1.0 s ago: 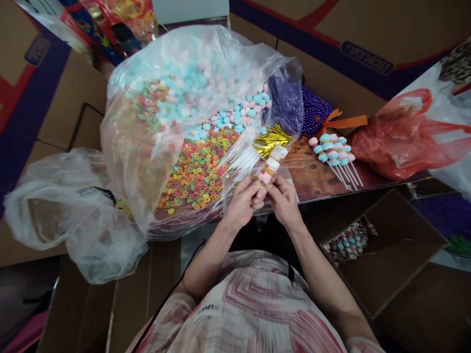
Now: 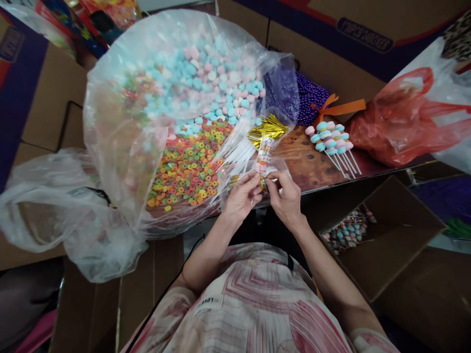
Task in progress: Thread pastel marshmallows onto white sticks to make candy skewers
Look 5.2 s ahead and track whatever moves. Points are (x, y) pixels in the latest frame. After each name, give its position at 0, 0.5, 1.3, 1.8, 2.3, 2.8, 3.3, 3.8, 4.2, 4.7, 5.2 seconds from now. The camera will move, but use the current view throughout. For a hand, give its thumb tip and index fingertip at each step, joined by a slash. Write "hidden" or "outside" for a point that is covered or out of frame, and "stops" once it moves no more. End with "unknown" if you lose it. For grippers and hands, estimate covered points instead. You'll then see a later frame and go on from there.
wrapped marshmallow skewer: (263, 157) (269, 156) (297, 179) hidden hidden hidden hidden hidden hidden hidden hidden
clear printed candy wrapper: hidden hidden hidden hidden (264, 184) (282, 181) (289, 176) (279, 161) (269, 160) (267, 161) (264, 168)
pastel marshmallow skewer: hidden hidden hidden hidden hidden hidden hidden (338, 139) (329, 142) (302, 173) (287, 181)
left hand: (267, 173)/(258, 176) (269, 175)/(266, 178) (296, 196)/(292, 194) (253, 182)/(255, 182) (259, 159)/(257, 166) (281, 168)/(271, 172) (280, 162)/(270, 169) (261, 147)/(258, 159) (246, 145)/(249, 156) (246, 144)/(248, 157) (249, 148)/(248, 162)
right hand: (268, 181)/(265, 183) (269, 182)/(262, 183) (296, 207)/(289, 210) (307, 207)/(304, 203) (265, 188)/(269, 183) (292, 177)/(288, 190) (305, 171)/(302, 189) (331, 147)/(327, 160) (334, 155)/(329, 158) (324, 184)/(320, 189) (308, 190)/(305, 196)

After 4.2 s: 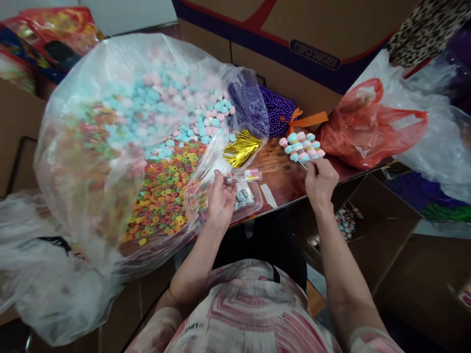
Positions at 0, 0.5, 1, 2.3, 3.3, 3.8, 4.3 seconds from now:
clear printed candy wrapper: (244, 176) (240, 179) (237, 188) stops
pastel marshmallow skewer: (300, 151) (276, 188) (262, 198) (255, 196) (249, 198) stops
left hand: (217, 164)/(223, 174) (215, 165)/(221, 176) (217, 170)/(221, 183) (239, 180)/(239, 188) (242, 180)/(242, 183) (238, 178)/(240, 183) (238, 181)/(241, 185)
right hand: (307, 163)/(303, 167) (297, 198)/(294, 202) (283, 206)/(281, 212) (270, 209)/(269, 219) (262, 212)/(261, 222) (262, 212)/(261, 221) (259, 214)/(261, 224)

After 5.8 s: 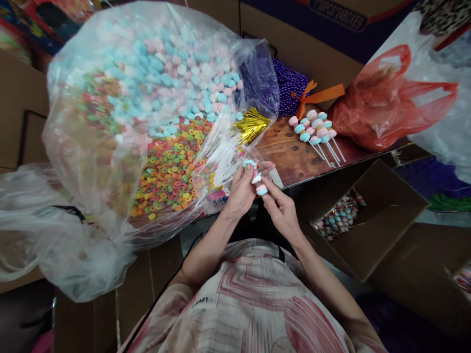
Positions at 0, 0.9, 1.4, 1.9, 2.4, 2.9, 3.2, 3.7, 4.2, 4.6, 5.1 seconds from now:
left hand: (254, 158)/(258, 165) (249, 157)/(252, 163) (251, 158)/(257, 164) (246, 159)/(247, 163) (245, 158)/(248, 164) (258, 164)/(258, 172) (249, 159)/(256, 168) (248, 158)/(250, 165) (249, 160)/(248, 170) (243, 161)/(246, 172) (251, 163)/(245, 176)

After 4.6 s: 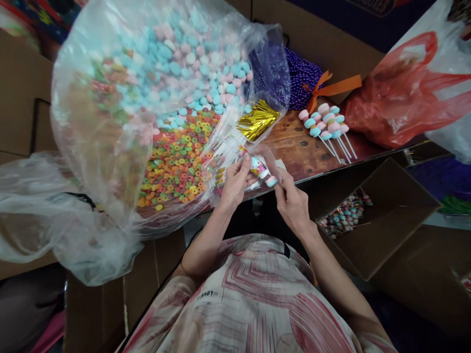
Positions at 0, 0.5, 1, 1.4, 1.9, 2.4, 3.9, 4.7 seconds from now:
pastel marshmallow skewer: (262, 171) (261, 170) (261, 170) (259, 170) (261, 168) (261, 165) (252, 166) (251, 166)
left hand: (252, 154)/(254, 166) (261, 157)/(253, 170) (262, 158)/(262, 164) (262, 159)/(262, 162) (267, 163)/(266, 167) (269, 164)/(269, 176) (246, 148)/(253, 157) (249, 150)/(255, 160)
right hand: (277, 185)/(268, 174) (277, 188)/(262, 173) (273, 187)/(265, 170) (269, 188)/(259, 171) (269, 183)/(265, 170) (270, 180)/(275, 183) (265, 184)/(260, 172) (264, 184)/(253, 172)

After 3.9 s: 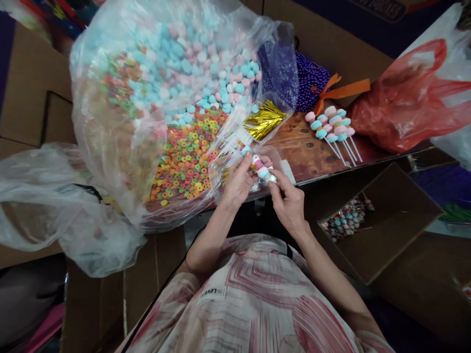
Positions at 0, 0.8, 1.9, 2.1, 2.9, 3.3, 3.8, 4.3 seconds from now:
clear printed candy wrapper: (253, 160) (253, 160) (255, 161) (254, 157) (251, 155) (248, 152) (235, 150) (235, 154)
pastel marshmallow skewer: (259, 166) (258, 165) (258, 165) (257, 161) (250, 153) (245, 147) (233, 147) (232, 150)
left hand: (253, 148)/(260, 156) (257, 149)/(262, 159) (263, 154)/(265, 164) (265, 158)/(269, 168) (263, 159)/(266, 167) (261, 162)/(261, 163) (251, 154)/(251, 159) (252, 160)/(254, 166)
right hand: (271, 184)/(266, 171) (270, 184)/(259, 171) (265, 183)/(259, 180) (266, 178)/(258, 176) (266, 181)/(266, 191) (261, 178)/(262, 189) (255, 181)/(258, 193) (252, 177)/(256, 188)

